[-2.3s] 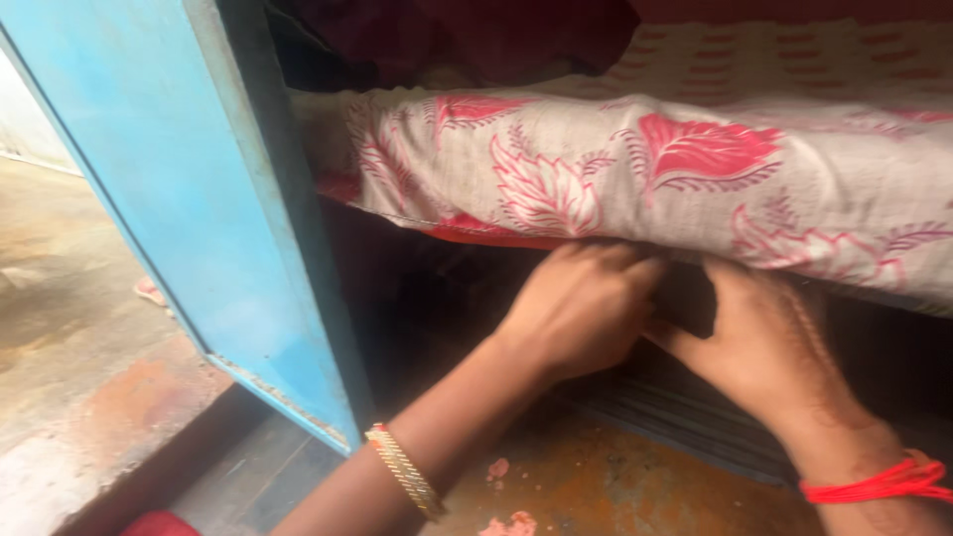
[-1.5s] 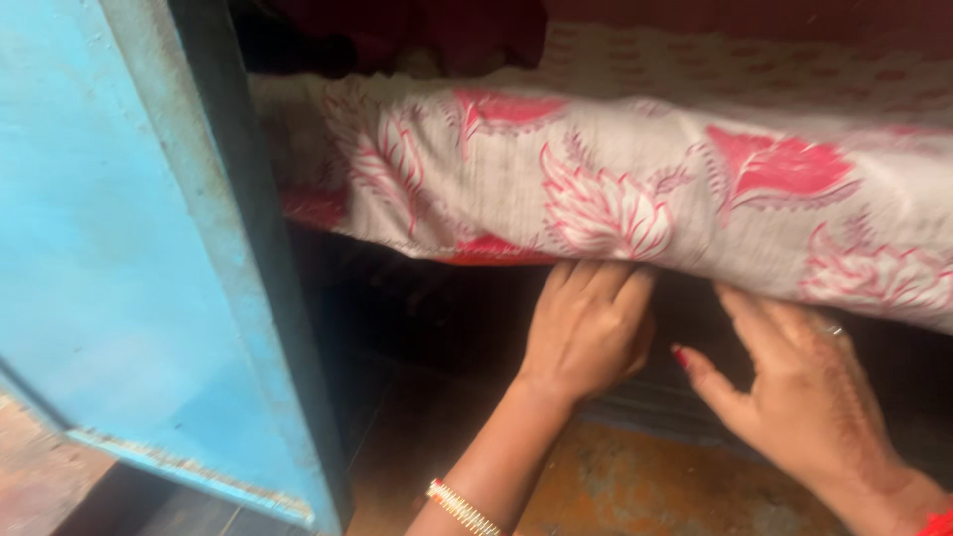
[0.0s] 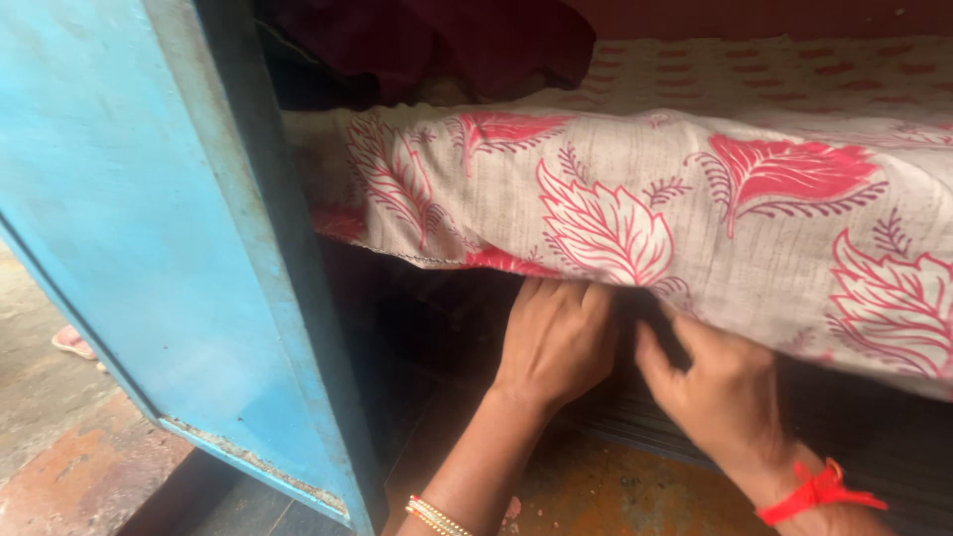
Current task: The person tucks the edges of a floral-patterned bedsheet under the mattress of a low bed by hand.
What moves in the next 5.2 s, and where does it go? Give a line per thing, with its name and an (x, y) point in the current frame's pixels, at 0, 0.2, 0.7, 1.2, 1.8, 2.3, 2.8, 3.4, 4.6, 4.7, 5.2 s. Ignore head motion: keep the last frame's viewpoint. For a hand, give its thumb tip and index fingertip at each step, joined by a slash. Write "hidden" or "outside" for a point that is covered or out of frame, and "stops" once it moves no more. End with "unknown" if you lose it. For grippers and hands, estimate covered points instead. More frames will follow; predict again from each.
floral-patterned bedsheet: (685, 194) (684, 198) (674, 199) (661, 208) (630, 206) (639, 194) (659, 175) (656, 175) (677, 188) (672, 183) (689, 185)
left hand: (607, 319)/(603, 291) (581, 320)/(585, 285) (578, 314)/(578, 261) (563, 308)/(562, 277) (517, 285)/(522, 263) (517, 380)/(523, 350) (592, 341)/(601, 259) (622, 302)/(591, 250) (821, 429)/(830, 402) (857, 397)/(891, 336) (857, 441)/(855, 389)
right hand: (640, 330)/(666, 306) (622, 344)/(640, 296) (597, 349)/(601, 265) (578, 339)/(589, 288) (537, 345)/(538, 268) (546, 435)/(547, 358) (610, 381)/(671, 276) (651, 334)/(699, 273) (912, 403)/(924, 408) (900, 403)/(930, 402) (847, 397)/(872, 363)

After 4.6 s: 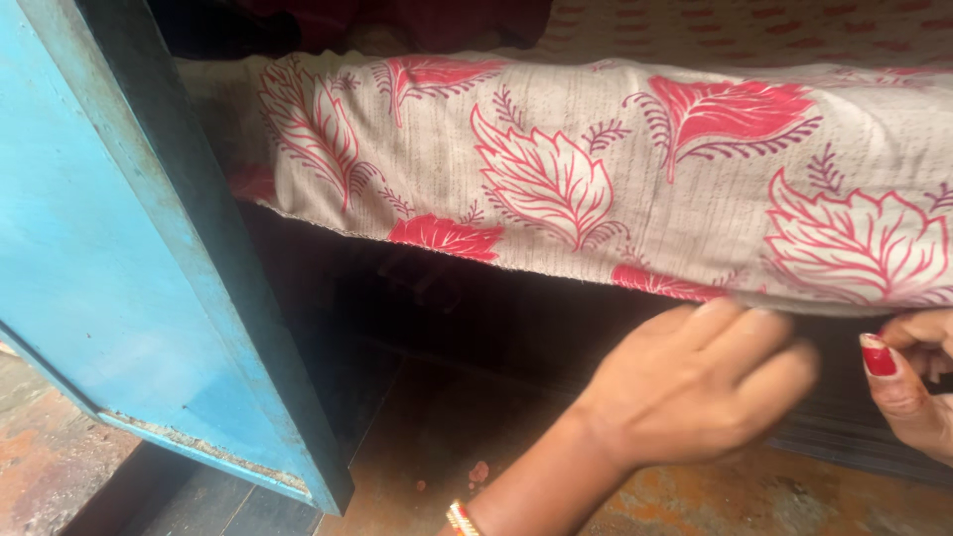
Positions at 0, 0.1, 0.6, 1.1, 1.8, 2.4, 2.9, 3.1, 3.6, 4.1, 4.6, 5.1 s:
floral-patterned bedsheet: (633, 149) (627, 143) (641, 141) (661, 122) (635, 113) (624, 114) (618, 106) (620, 102) (626, 101) (637, 99) (634, 40) (667, 69)
left hand: (772, 383)/(780, 356) (805, 349)/(837, 286) (805, 394)/(803, 342) (648, 155)/(599, 57) (575, 147)/(533, 41) (558, 132)/(519, 33) (600, 126)/(579, 17) (519, 78)/outside (542, 73)/(484, 20) (608, 113)/(542, 39) (741, 151)/(657, 56) (710, 147)/(628, 48)
right hand: (853, 350)/(863, 354) (842, 351)/(869, 348) (795, 349)/(819, 315) (738, 200)/(804, 107) (787, 138)/(804, 75) (708, 162)/(714, 78) (649, 172)/(658, 82) (700, 125)/(744, 55) (697, 149)/(753, 74) (688, 206)/(742, 86) (655, 239)/(714, 86) (682, 230)/(726, 78)

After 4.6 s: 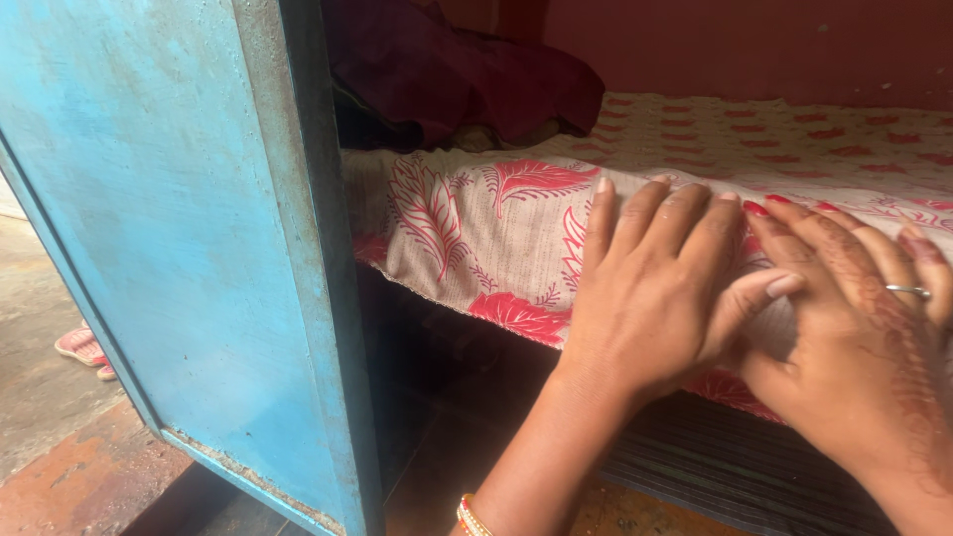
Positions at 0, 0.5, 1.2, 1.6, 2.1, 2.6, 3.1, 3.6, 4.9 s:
floral-patterned bedsheet: (700, 179) (727, 202) (713, 219) (746, 213) (720, 226) (756, 224) (710, 224) (653, 215) (872, 247)
left hand: (785, 284)/(721, 200) (761, 277)/(699, 193) (679, 229)/(621, 158) (731, 275)/(727, 192) (680, 248)/(657, 165) (702, 285)/(728, 195) (625, 231)/(626, 162) (806, 273)/(809, 209) outside
right hand: (709, 332)/(764, 222) (733, 328)/(774, 217) (815, 264)/(852, 222) (768, 288)/(765, 220) (833, 274)/(840, 203) (795, 286)/(798, 214) (866, 252)/(862, 232) (860, 253)/(858, 231) outside

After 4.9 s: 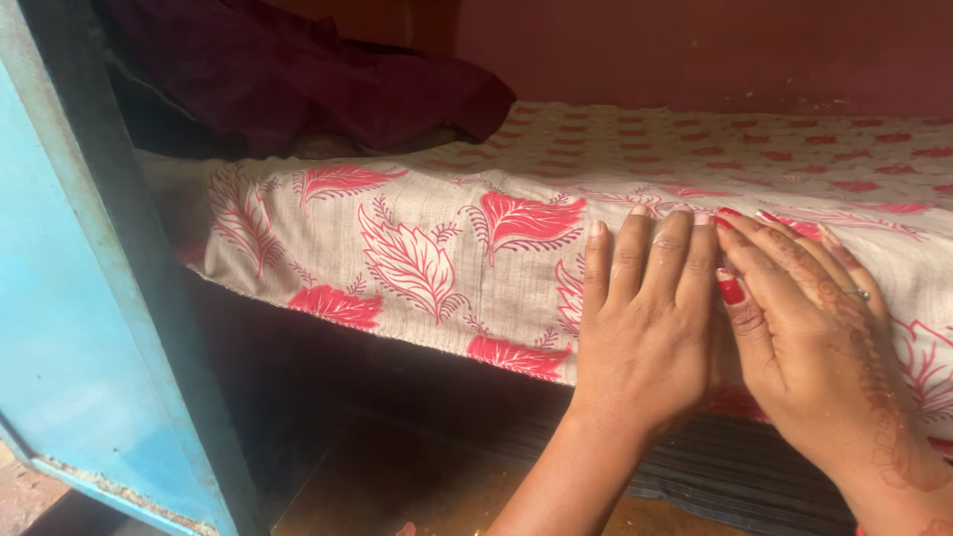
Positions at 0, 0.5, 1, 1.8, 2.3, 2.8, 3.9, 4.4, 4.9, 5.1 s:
floral-patterned bedsheet: (566, 231) (574, 228) (557, 229) (594, 236) (650, 227) (726, 227) (652, 233) (701, 236) (748, 234) (798, 235)
left hand: (710, 298)/(696, 213) (727, 288)/(708, 218) (715, 290)/(691, 218) (833, 286)/(805, 227) (862, 293)/(833, 211) (919, 305)/(870, 222) (814, 213)/(799, 222) (887, 221)/(855, 220) (926, 259)/(905, 212) outside
right hand: (732, 288)/(725, 231) (745, 286)/(728, 232) (738, 300)/(727, 229) (836, 263)/(851, 236) (863, 283)/(875, 230) (945, 319)/(925, 241) (905, 293)/(874, 244) outside/(944, 236) outside outside

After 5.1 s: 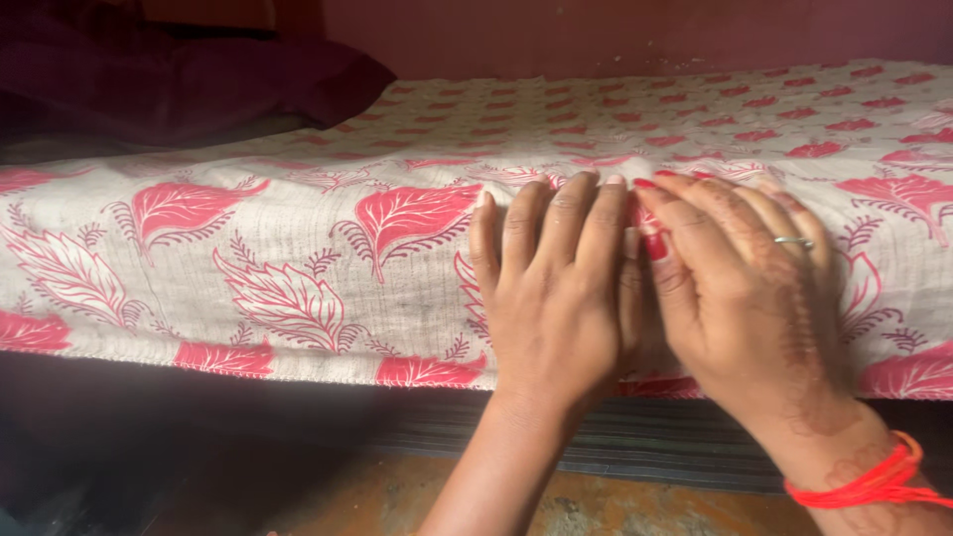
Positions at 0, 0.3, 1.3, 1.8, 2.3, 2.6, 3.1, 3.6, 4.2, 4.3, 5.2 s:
floral-patterned bedsheet: (454, 216) (478, 220) (497, 213) (507, 211) (509, 215) (508, 217) (513, 217) (510, 210) (510, 215) (512, 213) (501, 212)
left hand: (626, 235)/(608, 180) (670, 242)/(644, 179) (706, 253)/(687, 172) (742, 266)/(722, 183) (774, 271)/(750, 183) (781, 276)/(764, 179) (805, 262)/(792, 160) (725, 233)/(700, 168) (752, 262)/(743, 188) (746, 265)/(738, 188) (794, 266)/(781, 187)
right hand: (658, 241)/(649, 192) (699, 231)/(699, 196) (731, 241)/(756, 201) (756, 228)/(776, 193) (779, 212)/(797, 190) (790, 206)/(799, 187) (842, 180)/(833, 167) (757, 217)/(743, 184) (792, 187)/(781, 166) (780, 201)/(765, 177) (821, 188)/(816, 195)

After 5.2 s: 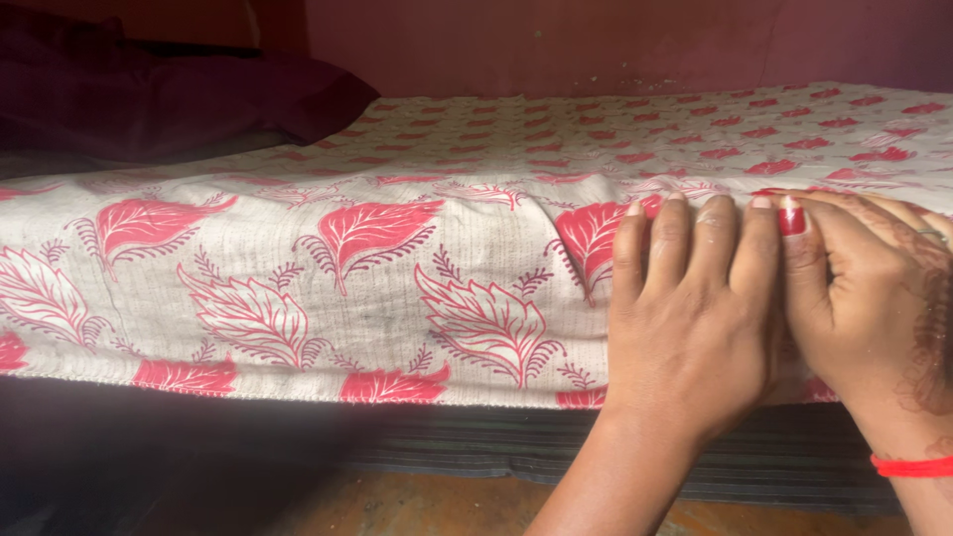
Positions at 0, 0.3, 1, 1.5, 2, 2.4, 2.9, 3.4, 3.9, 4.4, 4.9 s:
floral-patterned bedsheet: (484, 231) (481, 231) (545, 238) (604, 232) (684, 221) (669, 228) (592, 234) (614, 236) (703, 238) (698, 246) (701, 249)
left hand: (761, 281)/(747, 207) (775, 281)/(754, 204) (762, 277)/(740, 211) (798, 273)/(784, 188) (929, 263)/(842, 202) (927, 220)/(833, 213) (873, 249)/(828, 227) (905, 253)/(875, 235) (951, 281)/(941, 205) outside/(939, 223) outside
right hand: (783, 208)/(779, 213) (802, 206)/(790, 211) (796, 218)/(775, 214) (835, 246)/(817, 195) (924, 237)/(908, 224) (909, 255)/(898, 230) (896, 281)/(882, 221) (945, 279)/(932, 241) outside outside outside

